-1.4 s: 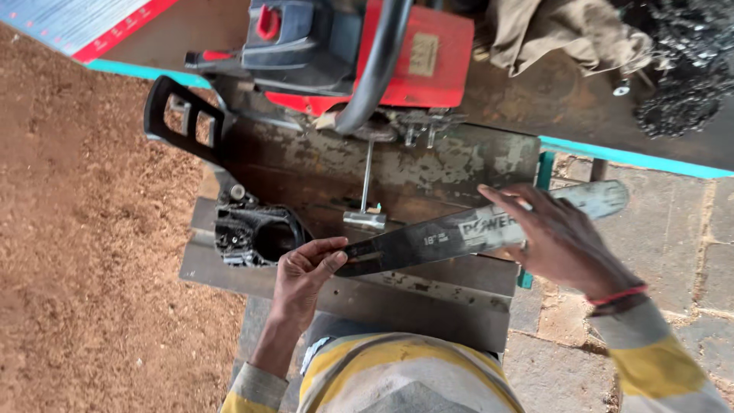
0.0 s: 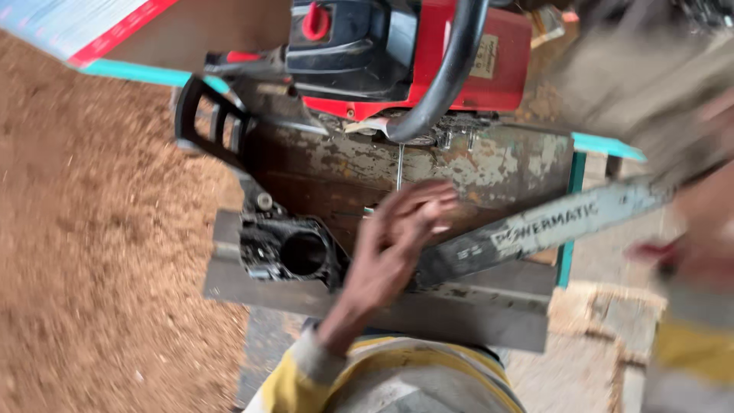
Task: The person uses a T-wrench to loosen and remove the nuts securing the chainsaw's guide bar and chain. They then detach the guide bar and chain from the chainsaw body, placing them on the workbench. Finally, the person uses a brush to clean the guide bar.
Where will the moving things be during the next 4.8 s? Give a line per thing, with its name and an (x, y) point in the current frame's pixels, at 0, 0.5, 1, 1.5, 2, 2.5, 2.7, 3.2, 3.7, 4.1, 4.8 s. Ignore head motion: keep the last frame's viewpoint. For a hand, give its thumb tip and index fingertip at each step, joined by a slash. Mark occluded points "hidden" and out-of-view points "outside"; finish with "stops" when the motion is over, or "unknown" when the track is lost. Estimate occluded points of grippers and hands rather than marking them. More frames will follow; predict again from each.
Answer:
Powermatic chainsaw guide bar: (539, 229) (539, 229) (552, 217) (568, 211) (548, 226) (528, 239) (549, 233) (528, 236) (565, 213) (544, 222) (570, 211)
khaki cloth rag: (642, 86) (475, 280) (468, 245) (535, 207) (651, 191) (573, 198) (674, 163) (640, 192) (557, 237) outside (579, 237)
left hand: (433, 208)/(445, 188) (478, 257)/(494, 282) (412, 276)/(419, 233) (421, 294)/(421, 260) (423, 297)/(428, 264) (430, 300)/(428, 267) (432, 297)/(430, 263) (445, 292)/(443, 252) (471, 282)/(466, 235) (472, 276)/(469, 232) (488, 263)/(481, 218)
right hand: (575, 135)/(590, 112) (480, 293)/(495, 254) (424, 295)/(429, 259) (505, 256)/(504, 241) (657, 192)/(653, 176) (549, 231)/(538, 218) (660, 174)/(647, 156) (604, 213)/(599, 197) (524, 240)/(521, 222) outside (525, 252)/(520, 228)

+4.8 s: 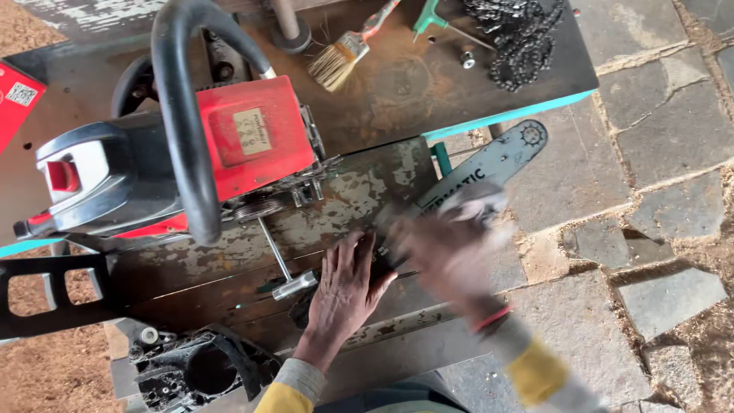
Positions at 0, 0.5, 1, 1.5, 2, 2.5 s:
Powermatic chainsaw guide bar: (442, 197) (425, 219) (400, 239) stops
khaki cloth rag: (459, 218) (575, 125) (459, 214) (437, 246) (342, 320) (327, 313)
metal T-wrench: (282, 264) (282, 264) (282, 264) (224, 262) (155, 304) (155, 304)
left hand: (394, 274)/(369, 234) (395, 276)/(369, 231) (323, 327)/(296, 301) (276, 289)/(276, 263) (275, 333)/(276, 307) (277, 322)/(264, 293)
right hand: (426, 248)/(411, 229) (565, 115)/(566, 102) (433, 225)/(425, 223) (439, 233)/(426, 225) (305, 340)/(307, 303) (319, 332)/(307, 295)

